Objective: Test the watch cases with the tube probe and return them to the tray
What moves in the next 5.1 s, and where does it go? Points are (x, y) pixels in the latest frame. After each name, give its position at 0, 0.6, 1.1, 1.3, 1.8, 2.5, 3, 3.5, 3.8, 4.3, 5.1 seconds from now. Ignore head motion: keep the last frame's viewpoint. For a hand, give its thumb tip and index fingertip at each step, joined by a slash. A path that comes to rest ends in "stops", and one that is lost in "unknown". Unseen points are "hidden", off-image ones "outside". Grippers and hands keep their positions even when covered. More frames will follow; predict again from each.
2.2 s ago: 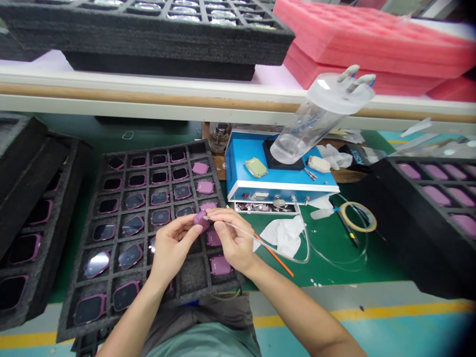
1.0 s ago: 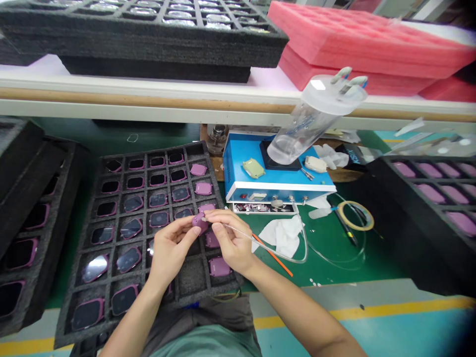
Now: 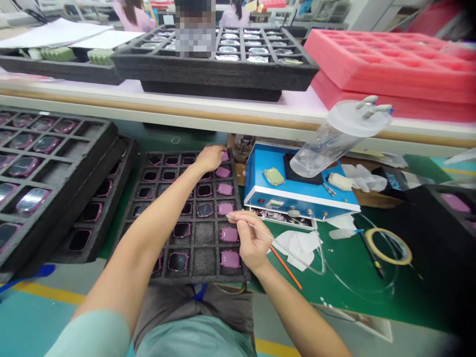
clear tube probe: (269, 237) (267, 233) (264, 230) stops
purple watch case: (205, 209) (208, 210) (225, 220) (225, 219) (225, 220) (224, 219) stops
left hand: (223, 158)/(229, 158) (204, 217)/(208, 215) (226, 222)/(225, 216) stops

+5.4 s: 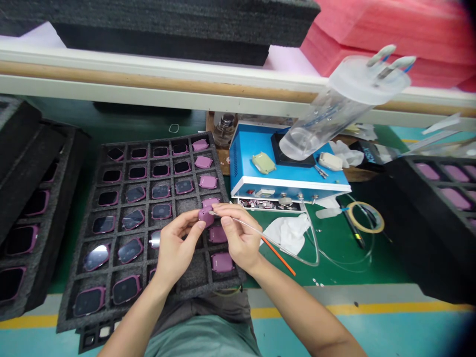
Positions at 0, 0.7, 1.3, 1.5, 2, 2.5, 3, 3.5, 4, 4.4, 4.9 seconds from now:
clear tube probe: (254, 231) (264, 233) (262, 236) (259, 239) (322, 231) (309, 218) (306, 283) (238, 230) (239, 220) stops
purple watch case: (206, 216) (203, 237) (194, 271) stops
purple watch case: (184, 186) (184, 186) (189, 185) (187, 183) (203, 214) (202, 213) (193, 214) (191, 207) stops
left hand: (209, 221)/(207, 213) (196, 239)/(205, 229) (187, 190)/(190, 183) (188, 188)/(190, 180) (206, 216)/(206, 208) (204, 216)/(203, 208) (200, 215)/(199, 205) (196, 213)/(195, 201) (199, 215)/(199, 203) stops
right hand: (225, 217)/(215, 217) (235, 221)/(226, 218) (225, 217)/(218, 213) (228, 218)/(222, 212) (292, 216)/(297, 215) (289, 193)/(276, 205) (292, 234)/(272, 224) (210, 211)/(202, 206) stops

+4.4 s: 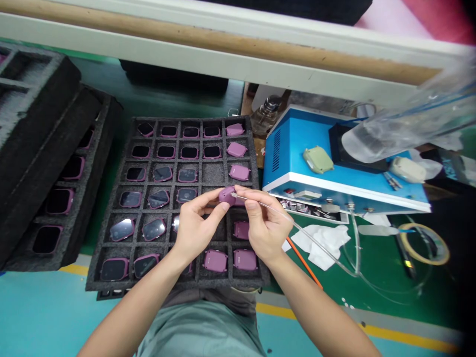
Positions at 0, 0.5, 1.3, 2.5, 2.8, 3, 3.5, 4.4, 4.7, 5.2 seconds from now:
clear tube probe: (283, 217) (281, 215) (280, 217) (288, 217) (288, 217) (288, 217) (288, 217) (298, 218) (303, 214) (300, 224)
purple watch case: (227, 196) (227, 196) (226, 197) (227, 191) (227, 191) (226, 191) (227, 191) (217, 219) (216, 232) (216, 232)
purple watch case: (212, 152) (212, 152) (212, 152) (212, 152) (212, 152) (212, 152) (212, 152) (212, 152) (212, 152) (221, 181)
left hand: (230, 204)/(229, 190) (231, 203)/(229, 189) (230, 204)/(229, 190) (235, 199)/(226, 187) (235, 200)/(226, 186) (236, 200)/(226, 187) (236, 200)/(226, 186) (209, 221)/(223, 213) (216, 185)/(223, 180) (221, 180)/(223, 173)
right hand: (247, 201)/(241, 198) (247, 200)/(241, 196) (246, 202)/(240, 197) (247, 196)/(239, 193) (247, 196)/(239, 192) (247, 195)/(239, 193) (247, 195)/(239, 193) (258, 197)/(255, 192) (263, 196)/(253, 191) (263, 204)/(254, 197)

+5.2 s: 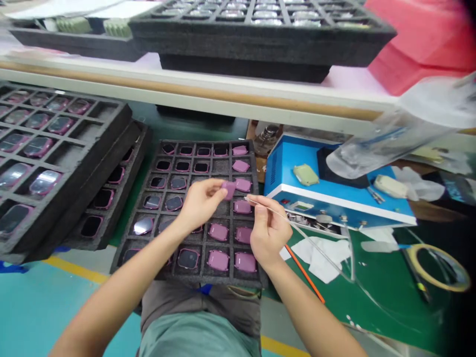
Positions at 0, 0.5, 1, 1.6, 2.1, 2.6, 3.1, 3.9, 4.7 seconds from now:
clear tube probe: (289, 222) (281, 221) (277, 217) (277, 218) (279, 216) (282, 218) (283, 219) (262, 220) (283, 218)
purple watch case: (228, 189) (235, 204) (234, 204) (233, 204) (234, 201) (234, 200) (235, 201) (230, 215) (235, 200)
left hand: (228, 188)/(230, 182) (239, 209)/(237, 201) (238, 209)/(236, 201) (238, 209)/(236, 201) (238, 206)/(234, 198) (238, 205)/(233, 198) (238, 206)/(234, 198) (237, 223)/(234, 215) (238, 204)/(233, 197)
right hand: (259, 206)/(253, 200) (251, 207)/(246, 203) (252, 206)/(245, 203) (251, 207)/(245, 205) (250, 203)/(243, 201) (250, 203)/(244, 199) (249, 203)/(243, 199) (243, 214)/(240, 214) (249, 201)/(242, 198)

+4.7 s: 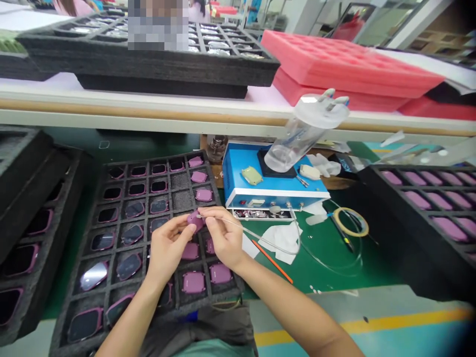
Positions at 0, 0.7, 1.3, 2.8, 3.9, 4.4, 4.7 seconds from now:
purple watch case: (196, 220) (187, 225) stops
purple watch case: (176, 165) (176, 165) (185, 195) (196, 223) stops
left hand: (199, 224)/(194, 217) (183, 201)/(191, 197) (179, 194)/(185, 190) (193, 225)/(197, 218) stops

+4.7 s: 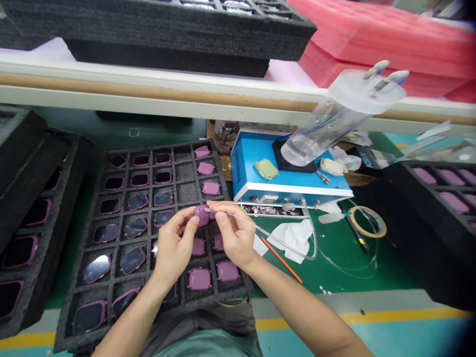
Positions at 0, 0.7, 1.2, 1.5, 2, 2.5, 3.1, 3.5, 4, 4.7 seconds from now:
clear tube probe: (252, 224) (253, 224) (257, 235) (260, 239) (261, 241) (257, 245) (254, 242) (252, 239) stops
purple watch case: (202, 215) (202, 215) (202, 217) (205, 211) (187, 200) stops
purple watch case: (171, 293) (171, 293) (171, 293) (171, 293) (171, 293) (166, 294) (201, 228) stops
left hand: (201, 216)/(203, 210) (201, 216)/(203, 210) (200, 217)/(203, 210) (198, 209)/(200, 202) (175, 202)/(182, 188) (160, 302)/(172, 278) (209, 238)/(203, 220) stops
right hand: (220, 213)/(212, 212) (219, 214)/(211, 212) (223, 221)/(215, 218) (226, 218)/(218, 215) (227, 224)/(220, 220) (221, 235)/(215, 233) (220, 232)/(213, 231) stops

